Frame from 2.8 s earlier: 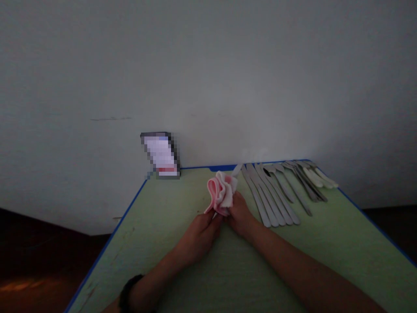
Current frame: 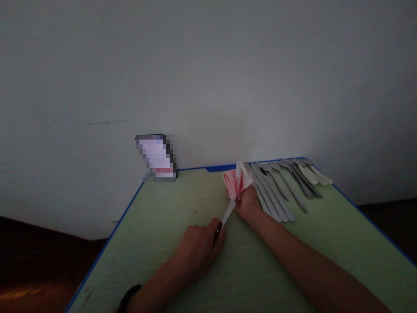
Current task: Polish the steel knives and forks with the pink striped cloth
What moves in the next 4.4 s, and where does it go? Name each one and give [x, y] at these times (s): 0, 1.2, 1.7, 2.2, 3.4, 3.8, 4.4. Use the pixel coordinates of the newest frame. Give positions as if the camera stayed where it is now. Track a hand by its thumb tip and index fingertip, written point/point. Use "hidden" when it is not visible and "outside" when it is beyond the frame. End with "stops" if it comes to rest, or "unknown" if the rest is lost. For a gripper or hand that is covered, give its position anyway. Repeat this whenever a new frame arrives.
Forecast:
pink striped cloth: [237, 181] [237, 181] [218, 195] [227, 180] [259, 151] [248, 156] [222, 182]
steel table knife: [222, 224] [223, 218] [216, 214] [217, 211] [245, 191] [239, 187] [227, 194]
left hand: [223, 231]/[221, 235] [223, 226]/[220, 238] [218, 217]/[214, 234] [216, 215]/[213, 233] [221, 232]/[228, 244] [215, 223]/[212, 241] [217, 223]/[209, 244]
right hand: [241, 172]/[236, 176] [247, 171]/[233, 174] [228, 183]/[214, 193] [241, 171]/[229, 188] [277, 140]/[259, 150] [264, 149]/[248, 165] [233, 172]/[228, 189]

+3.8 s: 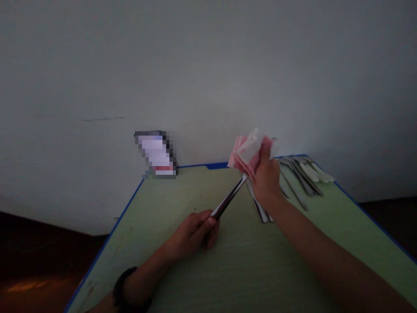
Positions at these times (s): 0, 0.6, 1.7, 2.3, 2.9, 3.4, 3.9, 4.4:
pink striped cloth: [250, 153] [223, 180] [212, 192] [209, 208] [207, 231] [267, 204] [275, 215] [245, 229]
steel table knife: [240, 184] [228, 191] [226, 183] [217, 180] [197, 202] [219, 189] [240, 205] [249, 208]
left hand: [215, 220]/[213, 238] [218, 220]/[210, 240] [205, 205]/[204, 226] [193, 195]/[198, 195] [183, 187]/[189, 188] [189, 190]/[191, 193] [212, 212]/[211, 221] [215, 219]/[214, 227]
right hand: [266, 146]/[249, 162] [234, 169]/[228, 186] [221, 183]/[214, 196] [215, 191]/[211, 202] [199, 210]/[208, 222] [251, 196]/[263, 201] [256, 205]/[261, 210] [231, 217]/[239, 218]

